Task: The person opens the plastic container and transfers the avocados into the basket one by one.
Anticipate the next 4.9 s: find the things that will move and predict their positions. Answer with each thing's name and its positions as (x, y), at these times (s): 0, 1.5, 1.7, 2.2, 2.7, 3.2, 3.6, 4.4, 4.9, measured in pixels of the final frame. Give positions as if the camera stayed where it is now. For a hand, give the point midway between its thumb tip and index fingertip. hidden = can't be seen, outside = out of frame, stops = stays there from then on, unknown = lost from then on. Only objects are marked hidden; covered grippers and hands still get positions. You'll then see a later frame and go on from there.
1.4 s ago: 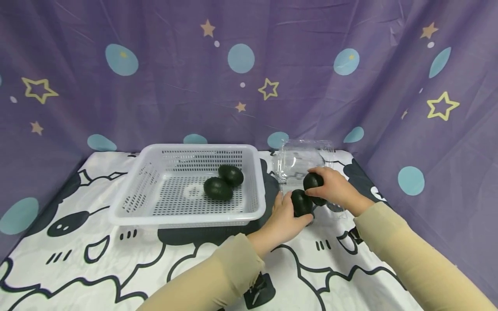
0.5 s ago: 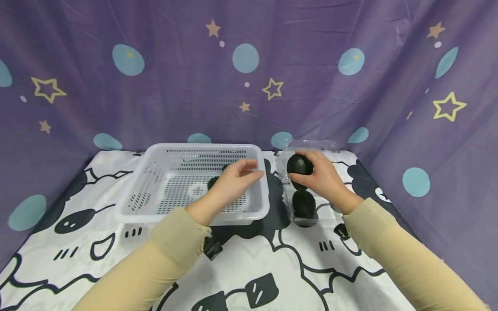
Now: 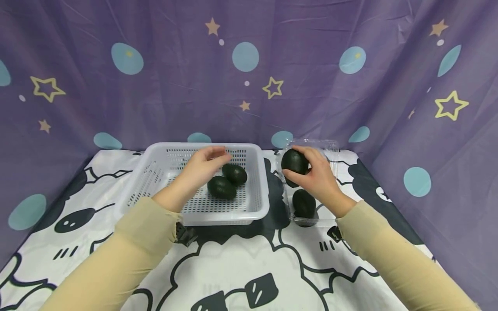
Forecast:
dark green avocado: (295, 166) (267, 166) (265, 167) (261, 167) (258, 169) (253, 166) (245, 157) (229, 142) (216, 143)
left hand: (222, 152) (142, 153) (136, 155) (130, 163) (129, 170) (134, 175) stops
right hand: (282, 159) (255, 160) (252, 161) (248, 162) (246, 163) (240, 159) (233, 148) (217, 133) (207, 135)

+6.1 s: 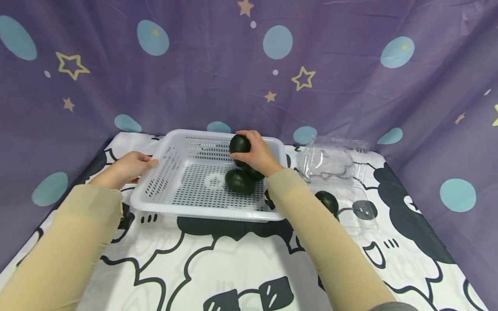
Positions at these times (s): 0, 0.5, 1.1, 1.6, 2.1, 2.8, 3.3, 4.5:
dark green avocado: (240, 149) (238, 161) (236, 166) (237, 168) (237, 170) (237, 172) (238, 175) (240, 176)
right hand: (228, 143) (224, 158) (223, 165) (223, 168) (223, 169) (223, 173) (225, 176) (221, 168)

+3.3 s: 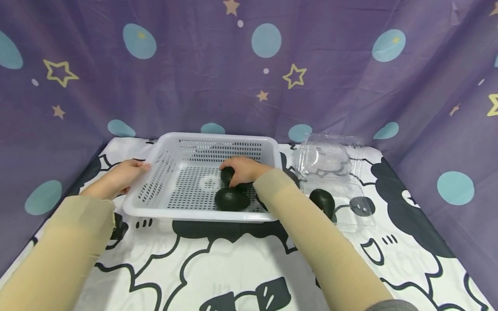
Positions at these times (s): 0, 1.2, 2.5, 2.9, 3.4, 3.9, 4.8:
right hand: (218, 178) (214, 170) (222, 136) (221, 127) (221, 127) (220, 134) (226, 164)

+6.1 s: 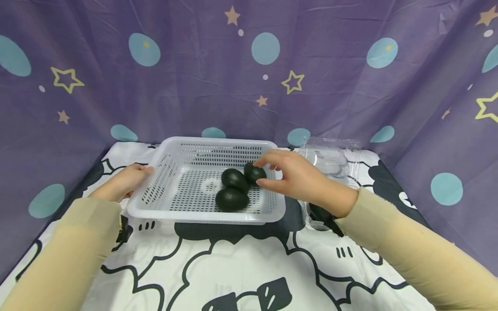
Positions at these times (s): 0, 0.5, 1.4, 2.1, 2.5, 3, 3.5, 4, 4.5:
right hand: (250, 176) (259, 176) (277, 181) (290, 188) (296, 193) (301, 196) (307, 196) (309, 198) (309, 201)

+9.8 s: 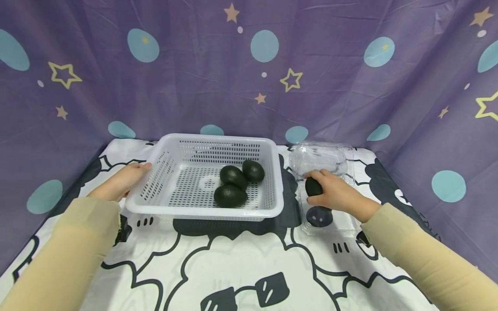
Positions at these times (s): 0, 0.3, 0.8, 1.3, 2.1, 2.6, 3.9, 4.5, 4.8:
dark green avocado: (317, 191) (316, 187) (313, 181) (307, 174) (291, 166) (280, 163) (256, 155) (248, 154) (248, 156)
right hand: (301, 188) (301, 185) (296, 178) (289, 172) (274, 164) (262, 162) (237, 153) (229, 151) (230, 152)

